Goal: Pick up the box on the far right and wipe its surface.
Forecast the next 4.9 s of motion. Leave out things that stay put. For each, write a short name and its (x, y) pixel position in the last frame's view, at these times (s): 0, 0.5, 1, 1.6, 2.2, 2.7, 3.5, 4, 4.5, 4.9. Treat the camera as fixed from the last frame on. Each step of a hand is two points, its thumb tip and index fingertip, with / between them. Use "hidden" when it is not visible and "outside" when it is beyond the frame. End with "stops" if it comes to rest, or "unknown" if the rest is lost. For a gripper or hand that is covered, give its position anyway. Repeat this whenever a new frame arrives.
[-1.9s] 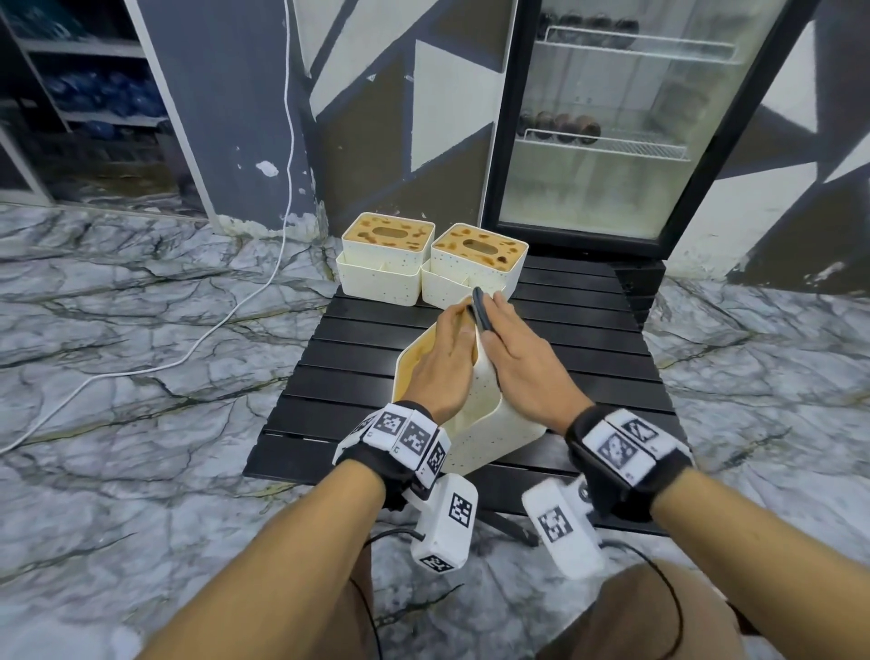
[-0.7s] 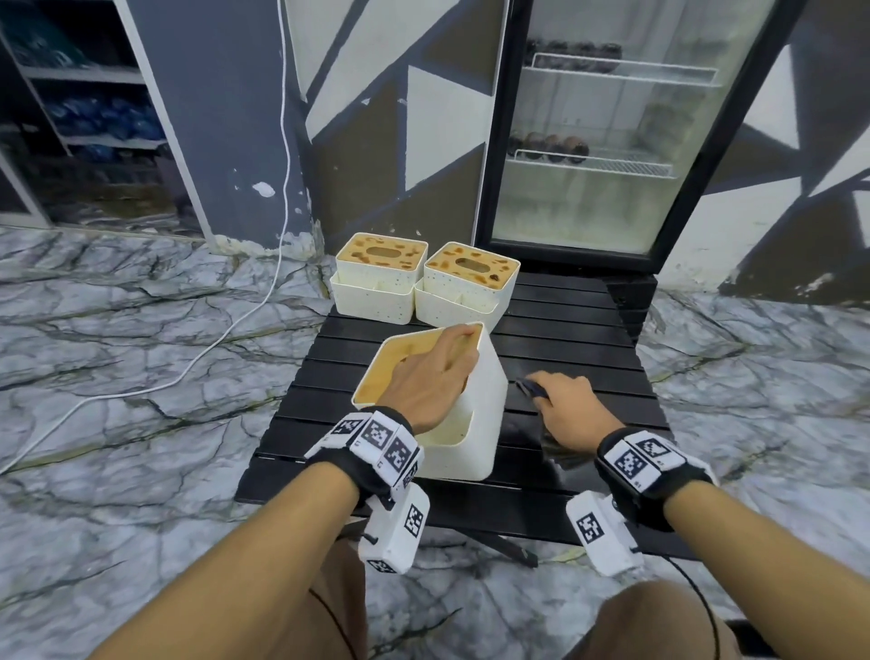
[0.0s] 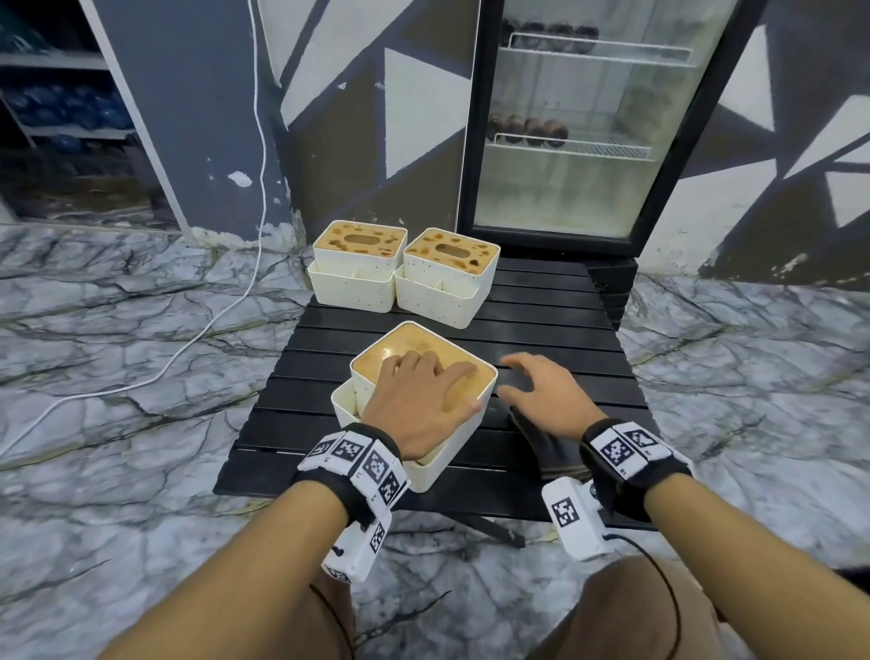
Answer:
white speckled tissue box with wooden lid: (417, 399) (420, 393) (423, 389) (412, 382) (409, 386) (406, 388) (414, 379) (430, 380) (417, 379) (417, 378)
dark gray folded cloth: (546, 444) (546, 444) (546, 444) (546, 444) (546, 444) (539, 434) (527, 403) (469, 367) (445, 303) (446, 353)
left hand: (478, 395)/(473, 365) (432, 415)/(431, 383) (436, 403)/(437, 375) (458, 408)/(438, 386) (382, 395)/(405, 382) (462, 371)/(453, 346) (442, 331)/(447, 309) (418, 314)/(435, 304) (402, 316)/(412, 297) (404, 317)/(418, 297)
right hand: (496, 385)/(500, 356) (476, 400)/(476, 372) (461, 386)/(461, 365) (453, 366)/(464, 331) (469, 391)/(464, 381) (520, 432)/(522, 396) (522, 391)/(511, 367) (467, 372)/(468, 339) (450, 312)/(451, 284) (451, 366)/(452, 324)

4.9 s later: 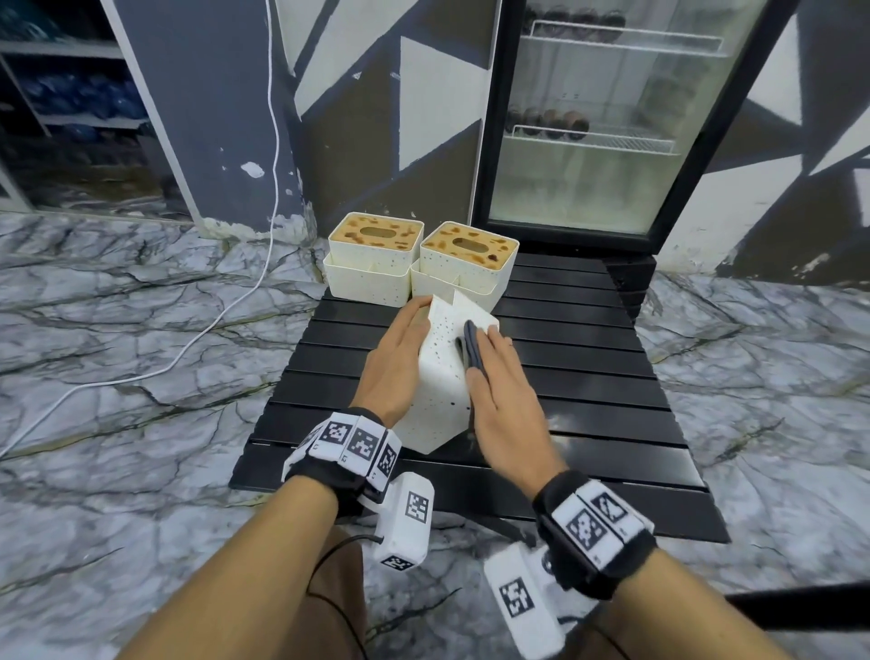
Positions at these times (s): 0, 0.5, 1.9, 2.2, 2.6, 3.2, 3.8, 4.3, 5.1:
white speckled tissue box with wooden lid: (438, 376) (440, 372) (437, 377) (443, 383) (439, 375) (444, 382) (436, 383) (448, 379) (454, 392)
dark gray folded cloth: (472, 351) (470, 296) (474, 380) (460, 301) (456, 356) (455, 289) (452, 314) (473, 293) (554, 424)
left hand: (425, 313)/(439, 292) (428, 313)/(441, 292) (443, 312)/(453, 294) (443, 314)/(450, 291) (441, 320)/(455, 300) (449, 319)/(458, 300) (439, 315)/(448, 296) (454, 320)/(466, 304) (513, 376)/(506, 360)
right hand: (474, 365)/(475, 321) (477, 308)/(479, 279) (464, 380)/(462, 328) (464, 314)/(463, 277) (462, 363)/(461, 312) (468, 304)/(465, 270) (462, 327)/(462, 285) (492, 307)/(476, 284) (546, 420)/(538, 396)

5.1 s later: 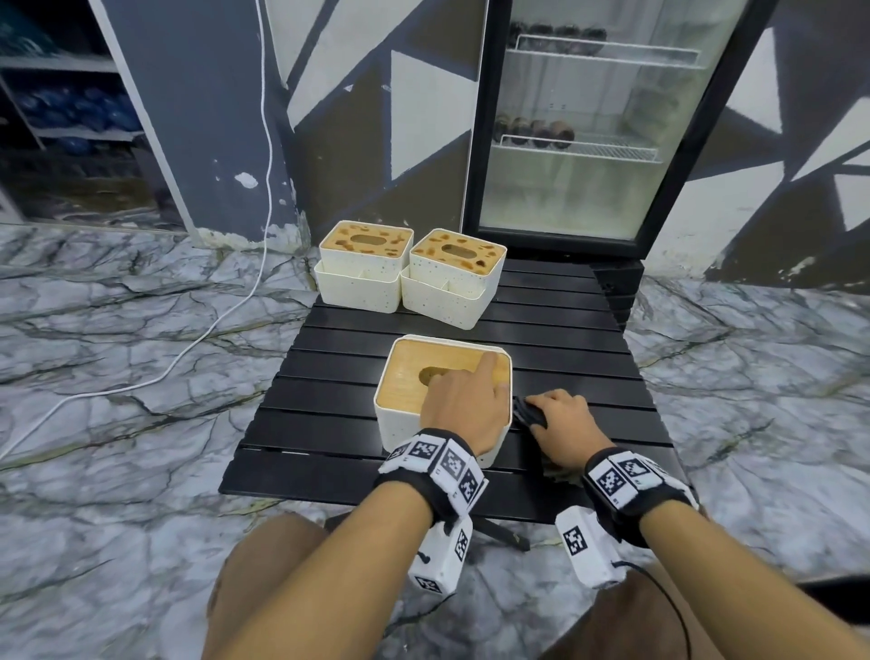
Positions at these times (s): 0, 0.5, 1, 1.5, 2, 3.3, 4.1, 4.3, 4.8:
white speckled tissue box with wooden lid: (442, 395) (446, 401) (441, 387) (438, 394) (430, 391) (428, 378) stops
dark gray folded cloth: (536, 422) (550, 471) (550, 471) (550, 471) (539, 446) (439, 375) (457, 385) (453, 338) (432, 362)
left hand: (499, 377)/(493, 362) (440, 364)/(436, 343) (415, 397)/(419, 376) (443, 390)/(444, 383) (485, 387)/(485, 359) (423, 308)/(441, 287) (429, 308)/(448, 290) (426, 307)/(444, 287) (423, 312)/(444, 288)
right hand: (534, 422)/(526, 398) (479, 414)/(496, 367) (497, 379)/(500, 361) (517, 365)/(522, 345) (525, 438)/(521, 399) (467, 359)/(473, 325) (465, 390)/(482, 344) (469, 345)/(477, 311) (467, 372)/(474, 331)

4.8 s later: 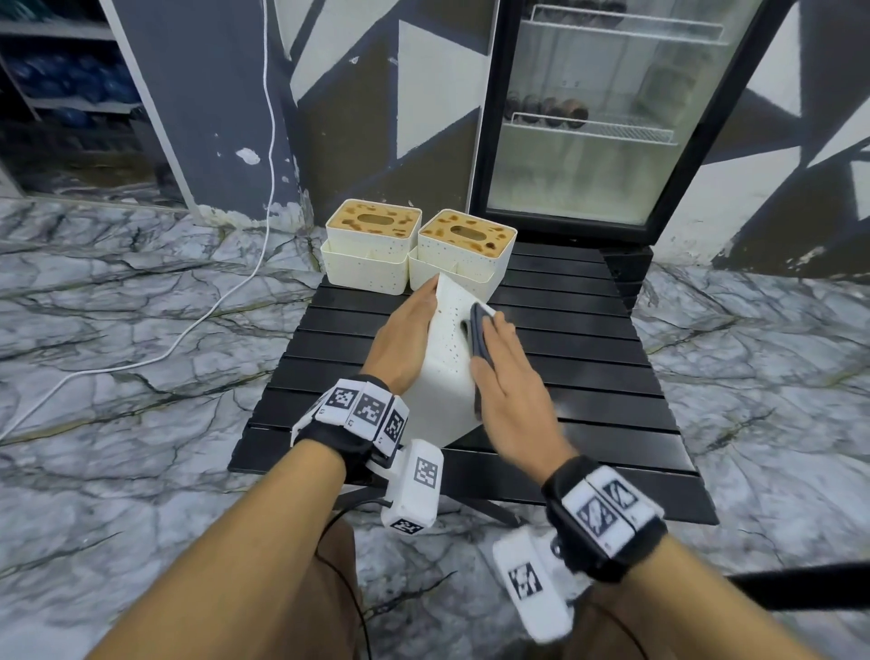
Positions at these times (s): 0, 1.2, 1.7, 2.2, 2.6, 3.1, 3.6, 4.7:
white speckled tissue box with wooden lid: (444, 361) (453, 366) (460, 371) (454, 367) (462, 371) (463, 371) (447, 368) (444, 385)
dark gray folded cloth: (477, 340) (468, 351) (467, 300) (472, 342) (463, 266) (523, 338) (563, 412) (587, 485)
left hand: (435, 293)/(456, 269) (447, 293)/(462, 278) (452, 297)/(460, 282) (442, 302)/(459, 281) (447, 299)/(454, 282) (451, 299)/(462, 283) (490, 332)/(499, 305) (447, 397)/(438, 360)
right hand: (480, 355)/(487, 314) (470, 361)/(467, 312) (478, 321)/(477, 279) (467, 347)/(463, 298) (469, 284)/(460, 255) (518, 323)/(504, 327) (547, 394)/(546, 385) (486, 392)/(492, 354)

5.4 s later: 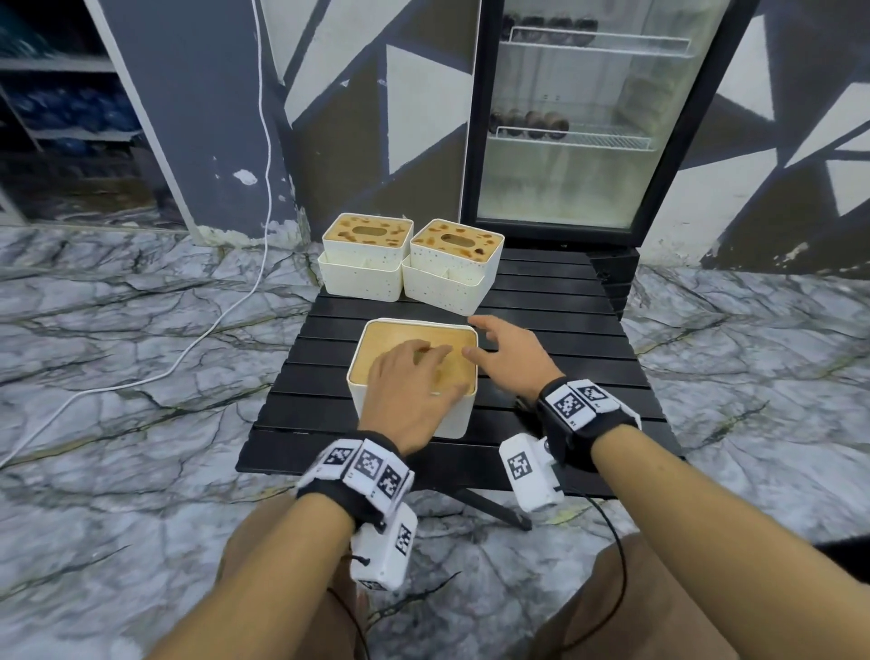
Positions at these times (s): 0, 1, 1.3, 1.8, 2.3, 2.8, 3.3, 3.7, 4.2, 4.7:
white speckled tissue box with wooden lid: (413, 376) (447, 372) (439, 375) (427, 371) (422, 369) (419, 370) (443, 369) (433, 369) (429, 366) (426, 367)
dark gray folded cloth: (527, 414) (527, 414) (527, 414) (527, 414) (545, 395) (547, 390) (570, 352) (490, 344) (452, 284) (441, 326)
left hand: (464, 381)/(450, 353) (414, 392)/(429, 377) (431, 382)/(439, 373) (429, 376)/(426, 371) (452, 352)/(447, 335) (449, 354)/(453, 328) (429, 313)/(439, 292) (417, 307)/(427, 296) (403, 308)/(413, 293) (406, 311)/(416, 296)
right hand: (466, 347)/(469, 318) (476, 385)/(489, 370) (460, 399)/(468, 385) (528, 384)/(530, 375) (541, 418)/(528, 382) (548, 404)/(529, 388) (524, 350)/(514, 321) (473, 372)/(474, 333) (467, 312)/(469, 281) (461, 367)/(464, 327)

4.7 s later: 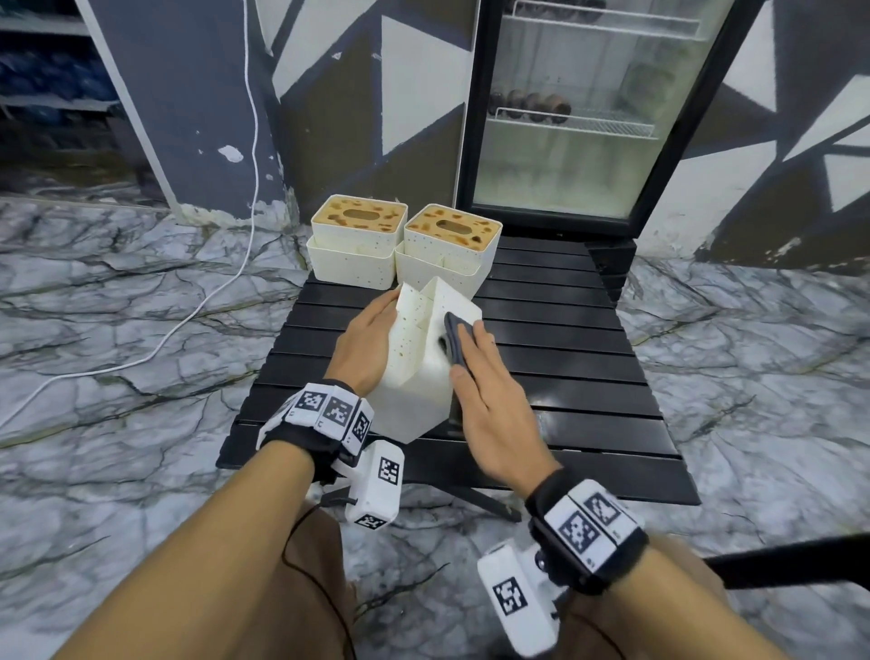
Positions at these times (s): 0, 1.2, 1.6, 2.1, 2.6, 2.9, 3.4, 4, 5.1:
white speckled tissue box with wooden lid: (419, 361) (429, 362) (423, 359) (427, 362) (421, 361) (422, 361) (419, 359) (432, 374) (456, 366)
dark gray folded cloth: (455, 346) (448, 274) (441, 354) (446, 272) (456, 338) (445, 280) (459, 319) (476, 304) (522, 365)
left hand: (399, 301)/(409, 285) (402, 299)/(416, 279) (397, 298)/(413, 282) (399, 300)/(412, 279) (398, 298)/(411, 281) (395, 297)/(405, 280) (385, 300)/(394, 281) (407, 313)/(374, 262) (451, 384)/(426, 305)
right hand: (456, 363)/(460, 320) (454, 291)/(455, 261) (438, 377)/(449, 326) (453, 290)/(451, 265) (451, 359)/(464, 315) (448, 299)/(451, 267) (426, 333)/(463, 297) (488, 340)/(457, 299) (543, 377)/(514, 347)

